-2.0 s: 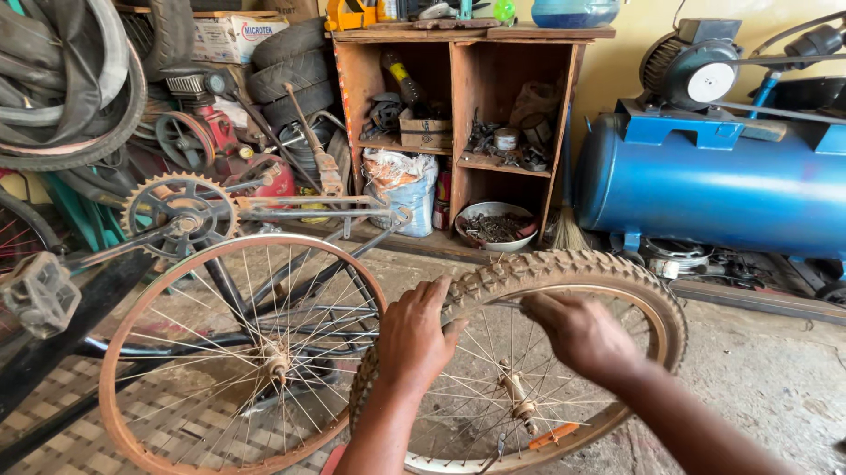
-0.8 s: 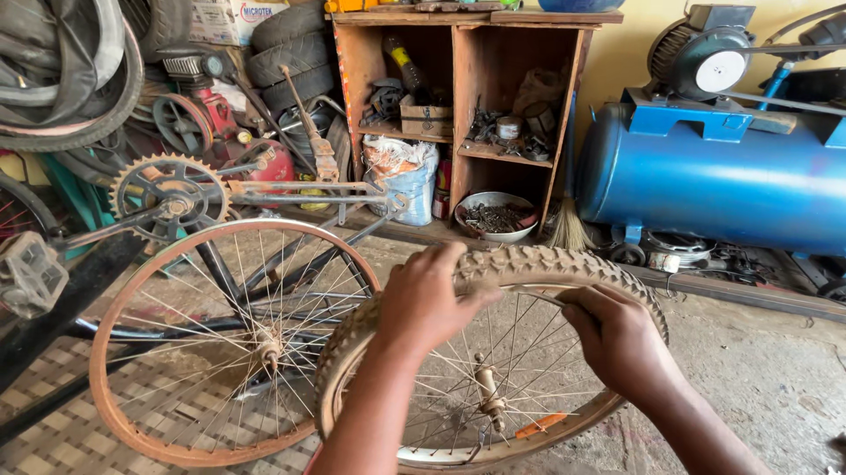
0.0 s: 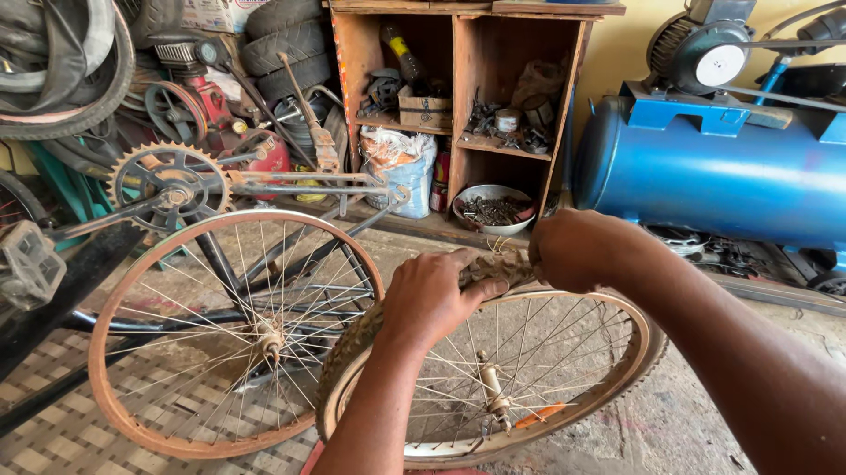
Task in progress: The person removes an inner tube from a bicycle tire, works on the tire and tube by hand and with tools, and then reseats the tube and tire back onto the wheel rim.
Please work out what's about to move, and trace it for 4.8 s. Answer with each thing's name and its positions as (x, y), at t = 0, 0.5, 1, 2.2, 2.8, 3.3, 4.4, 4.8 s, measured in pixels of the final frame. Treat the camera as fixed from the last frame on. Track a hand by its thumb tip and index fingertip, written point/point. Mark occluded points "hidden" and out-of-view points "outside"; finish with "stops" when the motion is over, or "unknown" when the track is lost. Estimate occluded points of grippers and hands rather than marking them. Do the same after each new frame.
bicycle wheel with knobby tire: (492, 364) (494, 360) (507, 352) (522, 344) (555, 339) (555, 339) (535, 356) (534, 355)
bent metal tire lever: (535, 277) (523, 290) (551, 293) (469, 289) (543, 278) (560, 280) (569, 272) (577, 275)
left hand: (504, 292)/(470, 256) (508, 275)/(471, 258) (543, 277)/(505, 234) (471, 224)/(460, 244) (546, 213)/(532, 227) (555, 214)/(540, 232) (546, 212)/(543, 242) (549, 209)/(546, 234)
right hand: (551, 268)/(550, 274) (541, 297)/(540, 299) (570, 296)/(573, 305) (499, 287)/(476, 290) (556, 275)/(541, 270) (553, 282)/(556, 268) (540, 278)/(527, 284) (553, 280)/(551, 284)

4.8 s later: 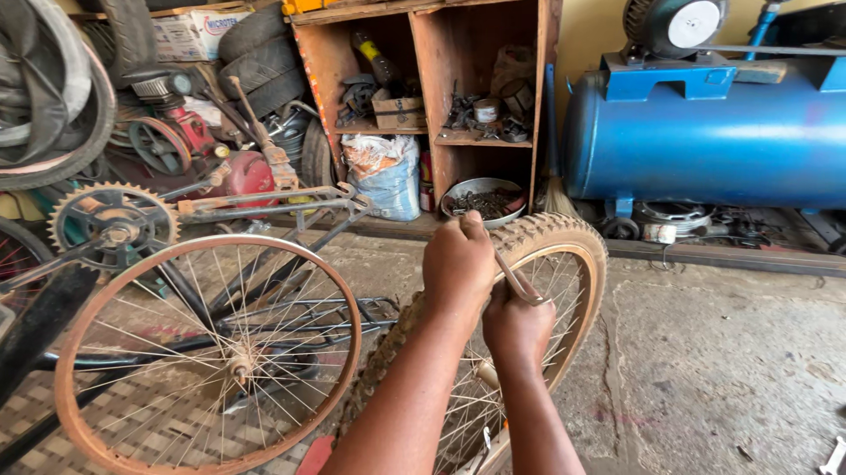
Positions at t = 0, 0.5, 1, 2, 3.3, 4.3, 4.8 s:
bent metal tire lever: (512, 276) (472, 278) (442, 280) (449, 280) (455, 284) (461, 284) (470, 284)
left hand: (473, 210)/(480, 235) (446, 214)/(457, 235) (433, 214)/(451, 229) (441, 211)/(457, 227) (445, 213)/(458, 230) (448, 215)/(457, 234) (457, 209)/(465, 229)
right hand: (500, 281)/(501, 284) (499, 277)/(479, 287) (482, 279)/(468, 285) (483, 273)/(471, 272) (488, 276)/(474, 282) (495, 279)/(481, 284) (500, 289)/(490, 290)

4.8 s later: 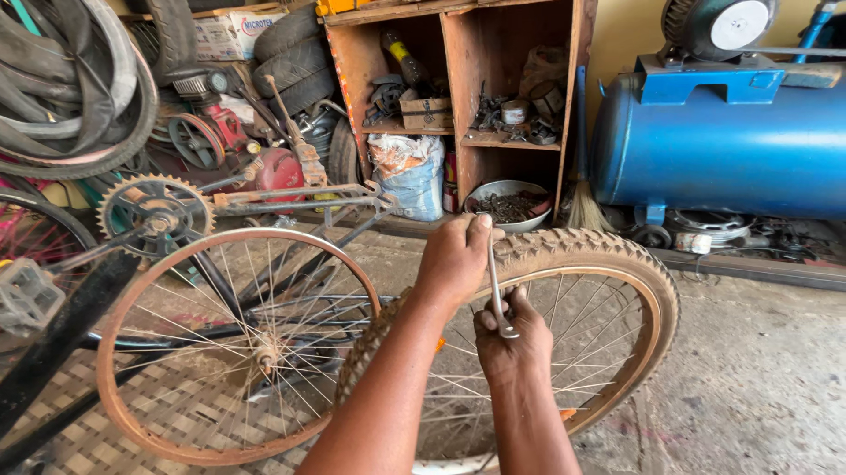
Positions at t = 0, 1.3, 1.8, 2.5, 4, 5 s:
bicycle wheel with knobby tire: (509, 356) (564, 332) (560, 330) (523, 347) (533, 360) (565, 365)
bent metal tire lever: (496, 286) (657, 353) hidden hidden hidden outside
blue-handled pliers: hidden outside outside (508, 346) (465, 345) (512, 352)
left hand: (486, 210)/(493, 231) (690, 238)/(664, 242) (650, 239)/(637, 234) (521, 236)/(499, 203) (514, 257)/(497, 224) (548, 263)/(542, 239)
right hand: (525, 293)/(515, 294) outside outside (526, 363)/(497, 339) (454, 357)/(455, 338) (515, 375)/(502, 349)

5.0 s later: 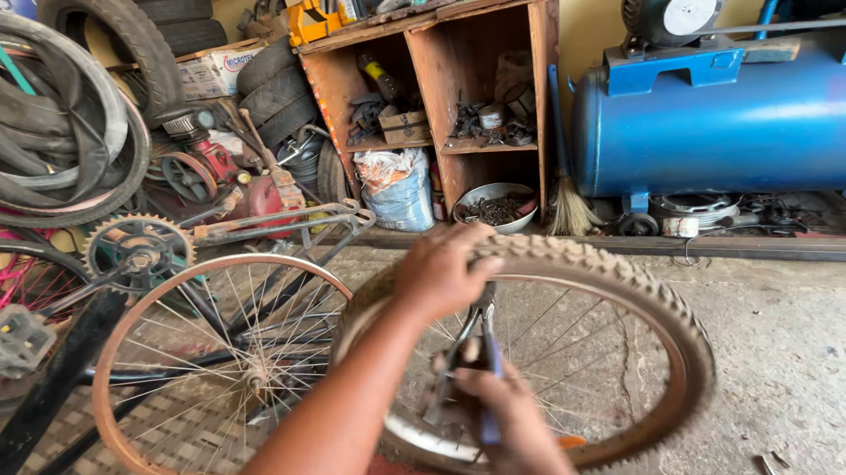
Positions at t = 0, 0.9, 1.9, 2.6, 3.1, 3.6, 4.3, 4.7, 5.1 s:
blue-handled pliers: (473, 351) (523, 383) hidden hidden hidden hidden hidden hidden hidden
left hand: (497, 262)/(492, 240) (507, 246)/(499, 234) (533, 270)/(528, 219) (537, 271)/(532, 219) (537, 267)/(511, 234) (546, 259)/(506, 230) (539, 263)/(502, 226) (537, 249)/(498, 238) (539, 248)/(504, 232)
right hand: (463, 372)/(458, 349) (523, 436)/(504, 406) (537, 273)/(517, 268) (538, 282)/(521, 276) (533, 275)/(517, 271) (538, 278)/(522, 279) (532, 275)/(509, 271) stops

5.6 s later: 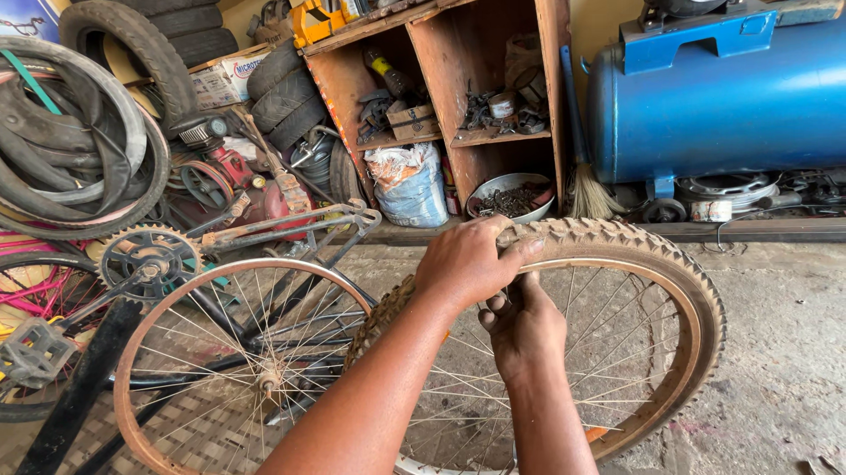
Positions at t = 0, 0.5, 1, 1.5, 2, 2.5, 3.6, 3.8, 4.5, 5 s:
right hand: (536, 274)/(514, 272) (536, 277)/(520, 275) (521, 284)/(510, 271) (535, 277)/(511, 271) (528, 281)/(513, 276) (534, 278)/(514, 279) (536, 278)/(516, 272) (535, 281)/(521, 273) (541, 279)/(519, 277) (532, 286)/(518, 277)

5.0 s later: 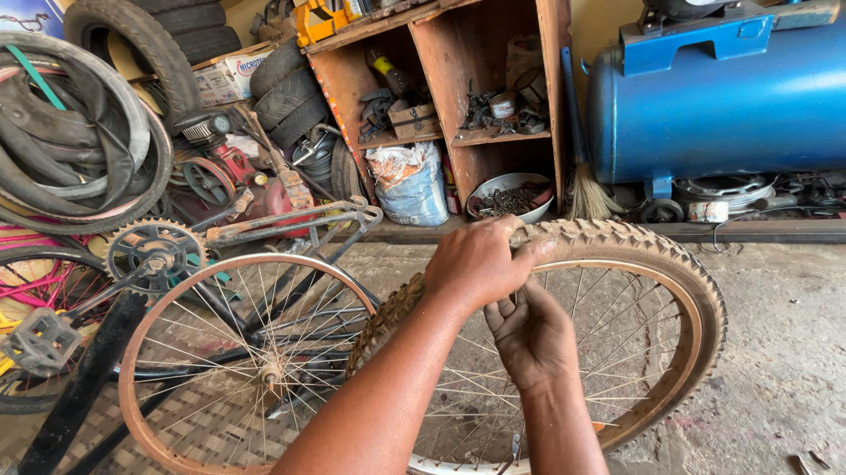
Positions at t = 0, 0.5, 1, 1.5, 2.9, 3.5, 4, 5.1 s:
bicycle wheel with knobby tire: (537, 351) (537, 353) (536, 354) (538, 353) (528, 352) (523, 373) (521, 372) (498, 354)
left hand: (553, 244)/(513, 224) (554, 245)/(514, 224) (551, 246)/(514, 224) (553, 246)/(515, 227) (543, 260)/(497, 216) (527, 267)/(486, 269) (485, 319)/(480, 238) (477, 267)/(494, 212)
right hand: (531, 280)/(518, 271) (531, 282)/(519, 268) (543, 273)/(522, 267) (546, 277)/(526, 269) (525, 284)/(511, 269) (546, 287)/(579, 276) (513, 300)/(545, 256) (527, 273)/(544, 223)

